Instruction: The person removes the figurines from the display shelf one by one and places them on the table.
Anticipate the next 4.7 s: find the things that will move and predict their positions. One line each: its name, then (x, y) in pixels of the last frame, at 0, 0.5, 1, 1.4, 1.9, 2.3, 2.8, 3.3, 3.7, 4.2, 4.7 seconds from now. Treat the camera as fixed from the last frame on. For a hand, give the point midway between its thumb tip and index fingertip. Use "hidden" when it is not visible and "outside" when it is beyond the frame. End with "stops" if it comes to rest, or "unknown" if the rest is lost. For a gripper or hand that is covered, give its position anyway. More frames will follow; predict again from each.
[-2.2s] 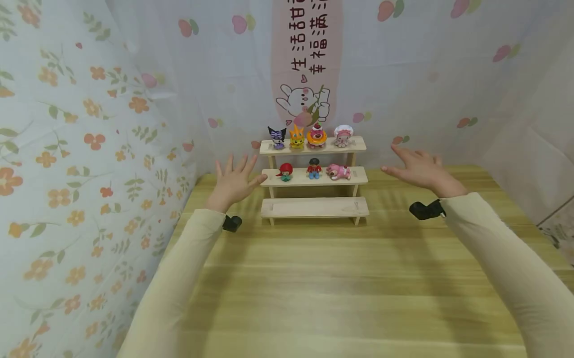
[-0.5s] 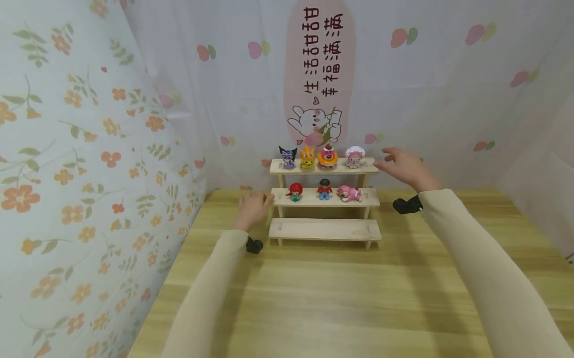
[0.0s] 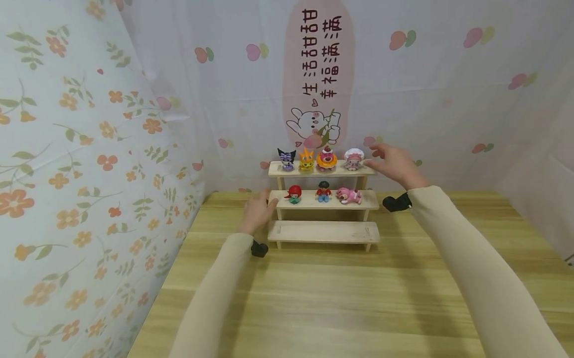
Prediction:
pink and white sheep figurine: (353, 159) (353, 159) (353, 159) (352, 159) (355, 159) (372, 162) (391, 178) (404, 211) (400, 230) (395, 241) (394, 247)
right hand: (371, 154) (363, 155) (360, 155) (363, 156) (367, 156) (382, 158) (401, 174) (415, 208) (410, 227) (406, 239) (406, 245)

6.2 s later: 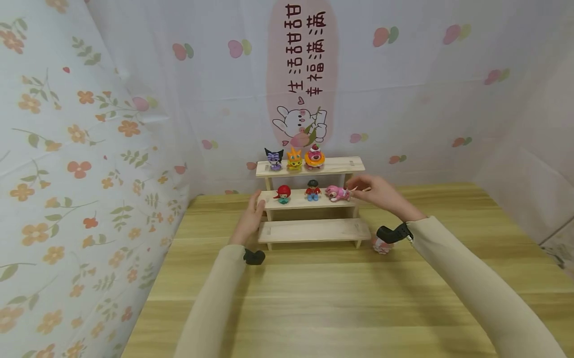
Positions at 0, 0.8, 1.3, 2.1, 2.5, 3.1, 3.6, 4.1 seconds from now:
pink bear orange cake figurine: (315, 157) (315, 157) (314, 159) (315, 160) (321, 160) (352, 168) (384, 187) (400, 215)
right hand: (353, 190) (331, 158) (321, 148) (318, 148) (324, 148) (357, 157) (391, 177) (407, 205)

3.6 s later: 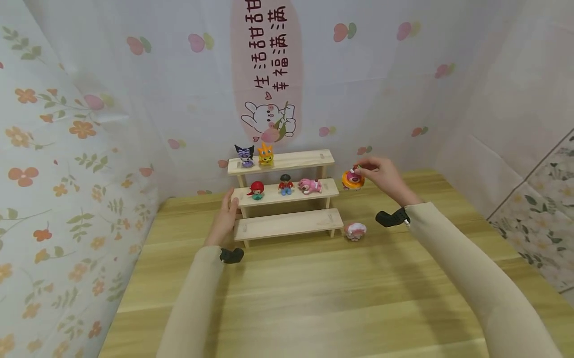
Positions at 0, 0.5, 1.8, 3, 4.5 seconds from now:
pink bear orange cake figurine: (352, 179) (369, 204) (377, 228) (376, 229) (371, 230)
right hand: (358, 168) (374, 194) (384, 218) (378, 211) (328, 169)

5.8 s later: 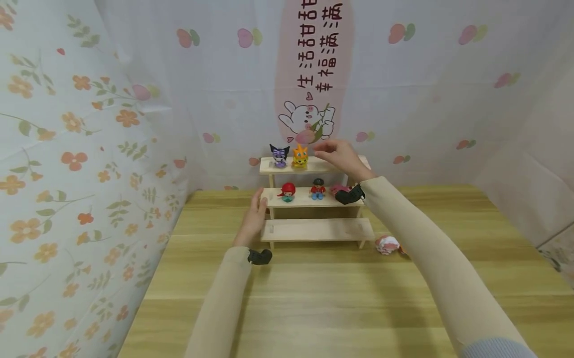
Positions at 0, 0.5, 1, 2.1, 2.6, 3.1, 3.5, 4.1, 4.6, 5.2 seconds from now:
yellow figurine with orange spikes: (300, 157) (300, 157) (300, 159) (317, 158) (338, 162) (365, 174) (385, 182) (387, 213) (385, 240) (378, 250)
right hand: (317, 151) (307, 150) (302, 153) (318, 155) (340, 157) (368, 170) (388, 181) (391, 211) (390, 236) (384, 250)

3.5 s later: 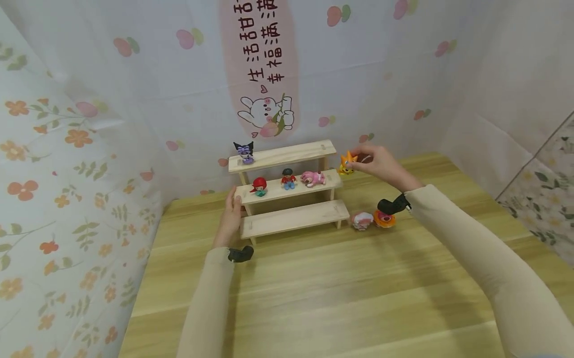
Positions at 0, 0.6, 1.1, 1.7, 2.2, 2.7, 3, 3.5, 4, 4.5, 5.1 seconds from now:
yellow figurine with orange spikes: (347, 163) (354, 193) (355, 219) (351, 230) (348, 230) stops
right hand: (350, 162) (357, 190) (359, 215) (356, 229) (352, 230) (351, 231) (350, 232) (347, 222) (324, 196) (295, 168) (275, 148)

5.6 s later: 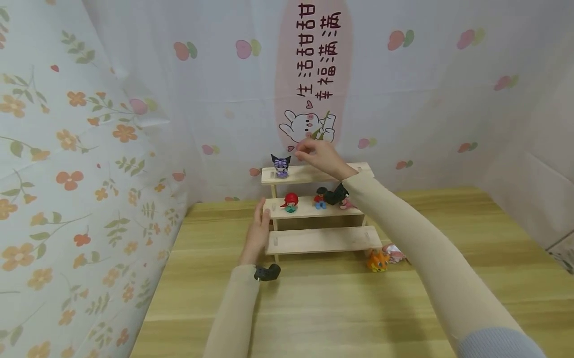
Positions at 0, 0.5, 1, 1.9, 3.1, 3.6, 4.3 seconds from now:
purple and black Kuromi figurine: (282, 166) (282, 166) (281, 168) (308, 174) (378, 222) (407, 250) (405, 264)
right hand: (299, 154) (290, 158) (291, 158) (320, 164) (393, 213) (422, 243) (419, 259)

